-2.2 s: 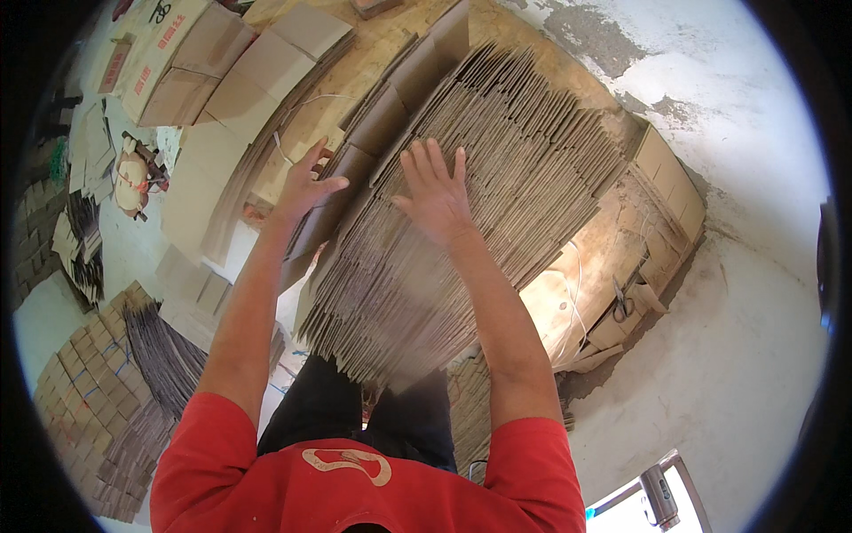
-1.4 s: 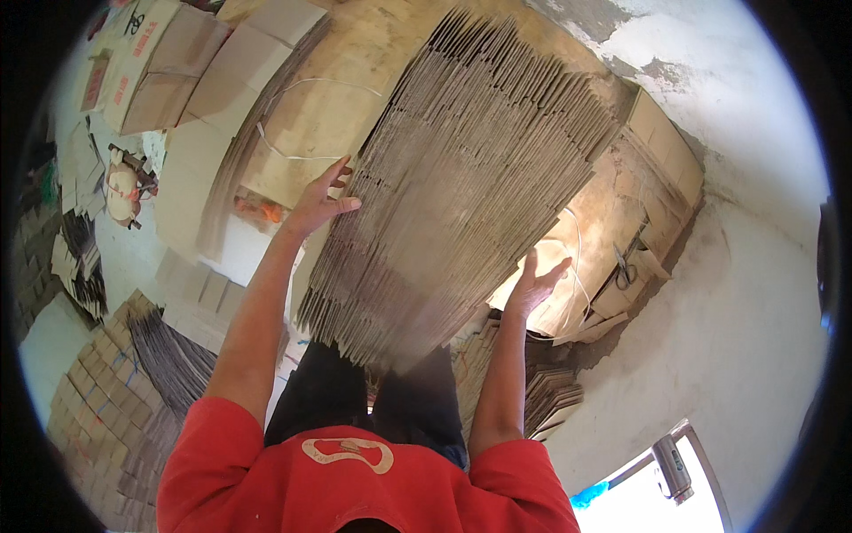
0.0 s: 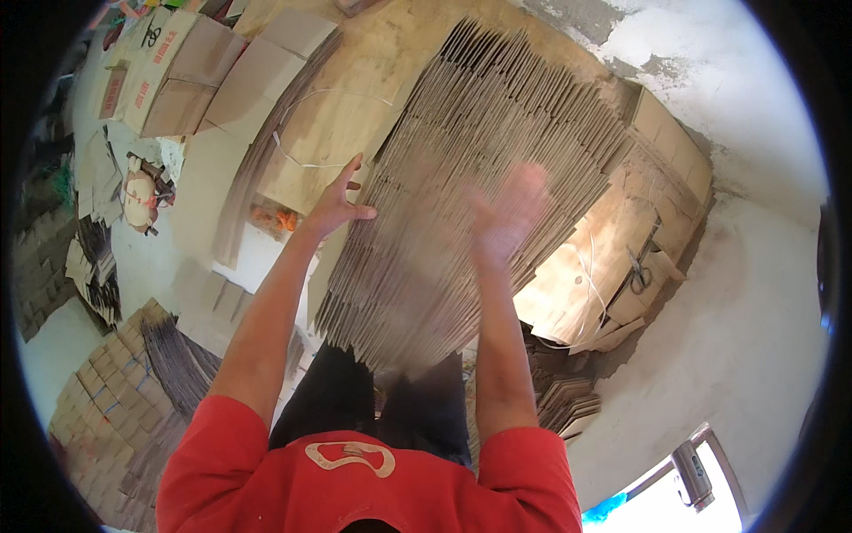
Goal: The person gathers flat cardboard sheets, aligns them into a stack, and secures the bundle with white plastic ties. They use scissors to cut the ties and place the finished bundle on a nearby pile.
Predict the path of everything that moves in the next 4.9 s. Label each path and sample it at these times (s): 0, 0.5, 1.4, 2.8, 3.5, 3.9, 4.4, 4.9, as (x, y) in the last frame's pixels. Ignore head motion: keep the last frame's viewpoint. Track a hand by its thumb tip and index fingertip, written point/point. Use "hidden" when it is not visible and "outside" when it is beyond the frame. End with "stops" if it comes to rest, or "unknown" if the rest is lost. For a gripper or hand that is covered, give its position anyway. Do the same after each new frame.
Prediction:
stack of flat cardboard sheets: (453, 200) (450, 192) (462, 167) (464, 133) (447, 168) (465, 174) (463, 172) (475, 157)
left hand: (374, 216)/(362, 155) (359, 170)/(369, 159) (369, 137)/(378, 137) (402, 45)/(409, 63) (377, 110)/(384, 122) (425, 172)/(403, 130) (417, 187)/(397, 137) (422, 192)/(401, 137)
right hand: (473, 186)/(523, 164) (519, 230)/(513, 215) (544, 220)/(525, 212) (564, 119)/(549, 110) (496, 200)/(537, 177) (512, 208)/(531, 190) (505, 210)/(530, 194) (457, 75)/(483, 33)

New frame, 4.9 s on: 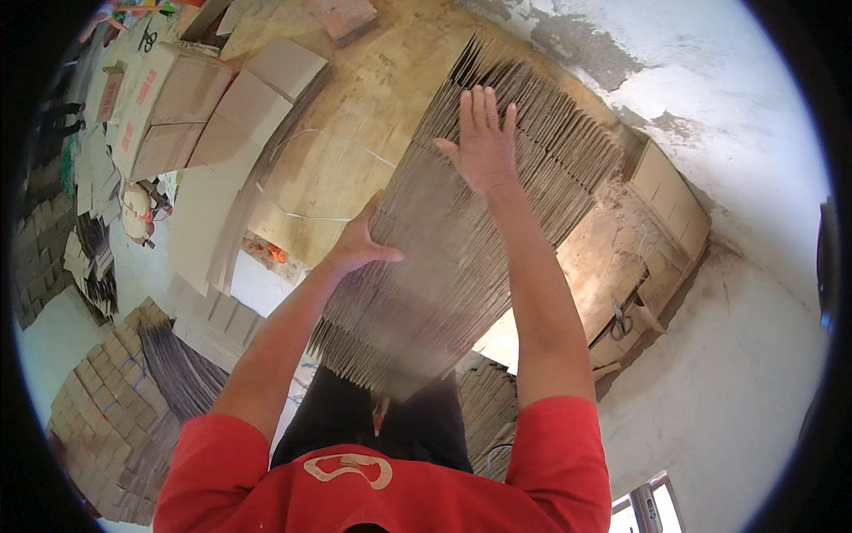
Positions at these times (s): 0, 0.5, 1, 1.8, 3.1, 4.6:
stack of flat cardboard sheets: (453, 227) (459, 230) (467, 224) (471, 223) (466, 225) (462, 224)
right hand: (440, 138)/(473, 90) (435, 126)/(467, 84) (536, 187)/(574, 162) (599, 196)/(613, 184) (585, 180)/(602, 170) (573, 156)/(585, 146)

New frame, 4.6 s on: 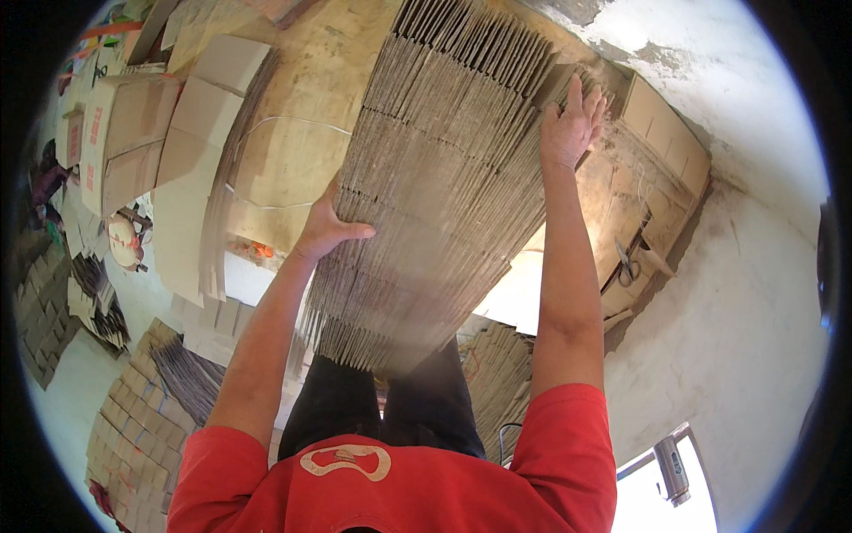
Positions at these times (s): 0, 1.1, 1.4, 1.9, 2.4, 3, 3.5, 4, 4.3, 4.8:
right hand: (552, 96)/(564, 83) (519, 78)/(536, 78) (529, 82)/(546, 55) (522, 78)/(510, 59) (521, 78)/(493, 49) (515, 72)/(480, 47) (511, 71)/(463, 33) (507, 68)/(464, 36) (507, 63)/(473, 35) (500, 57)/(461, 29)

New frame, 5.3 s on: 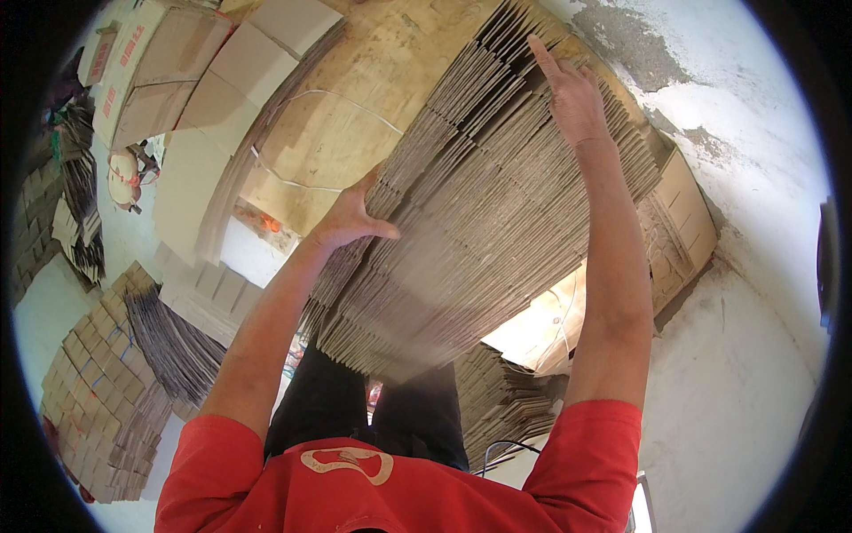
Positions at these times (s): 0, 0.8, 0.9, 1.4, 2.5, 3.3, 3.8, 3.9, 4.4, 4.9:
left hand: (397, 237)/(380, 162) (398, 237)/(375, 161) (400, 235)/(372, 161) (395, 230)/(373, 162) (394, 229)/(377, 163) (394, 227)/(375, 159) (398, 233)/(384, 159) (399, 234)/(384, 160) (409, 239)/(395, 164) (409, 247)/(401, 159)
right hand: (566, 89)/(534, 38) (558, 92)/(542, 59) (557, 93)/(543, 59) (560, 95)/(543, 56) (562, 94)/(537, 50) (552, 82)/(552, 65) (544, 71)/(527, 33) (545, 70)/(533, 35) (559, 68)/(562, 27) (504, 275)/(514, 262)

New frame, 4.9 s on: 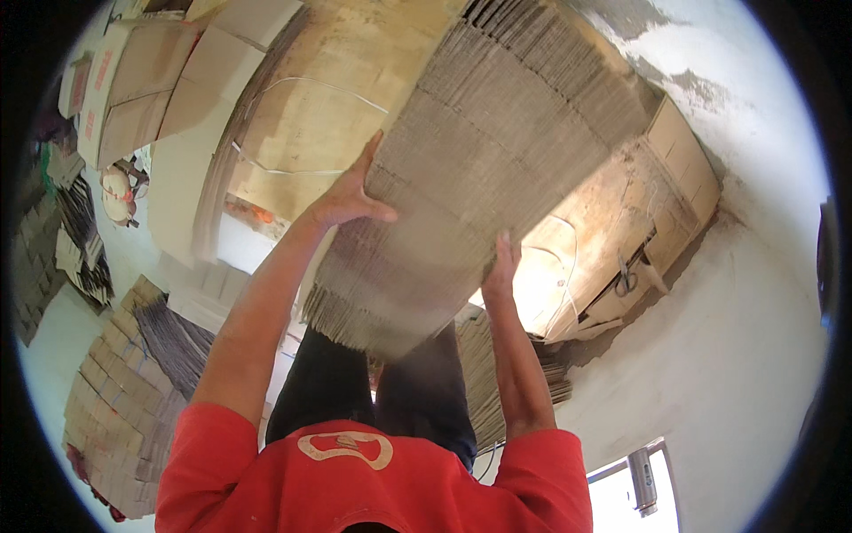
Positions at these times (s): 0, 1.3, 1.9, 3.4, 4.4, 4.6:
stack of flat cardboard sheets: (466, 180) (444, 169) (446, 163) (478, 188) (475, 201) (489, 203)
white plastic tie: (333, 84) (359, 97) (370, 62) (510, 155) (511, 152) (517, 156)
left hand: (395, 218)/(379, 131) (358, 117)/(360, 101) (393, 89)/(397, 80) (584, 202)/(574, 203) (559, 194)/(554, 187) (558, 192)/(558, 188)
right hand: (501, 239)/(511, 226) (393, 203)/(397, 159) (388, 202)/(392, 160) (367, 179)/(367, 144) (494, 234)/(508, 218) (517, 229)/(529, 214)

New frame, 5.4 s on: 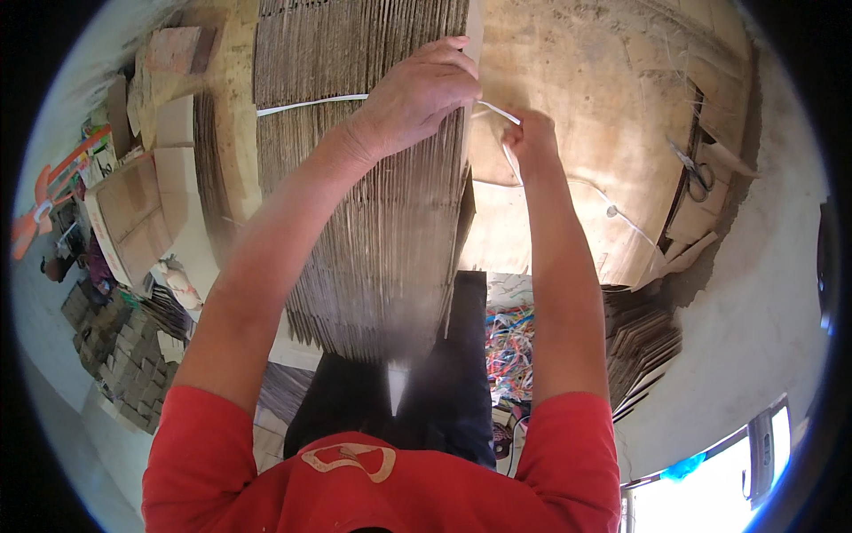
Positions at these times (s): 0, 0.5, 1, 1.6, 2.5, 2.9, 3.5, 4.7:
white plastic tie: (362, 97) (369, 97) (360, 98) (383, 71) (439, 98) (449, 96) (427, 93) (422, 96)
left hand: (476, 96)/(477, 94) (480, 105)/(483, 97) (476, 89)/(481, 85) (455, 97)/(460, 89) (438, 75)/(425, 103) (447, 53)/(423, 87) (396, 40)/(379, 82) (392, 40)/(377, 85)

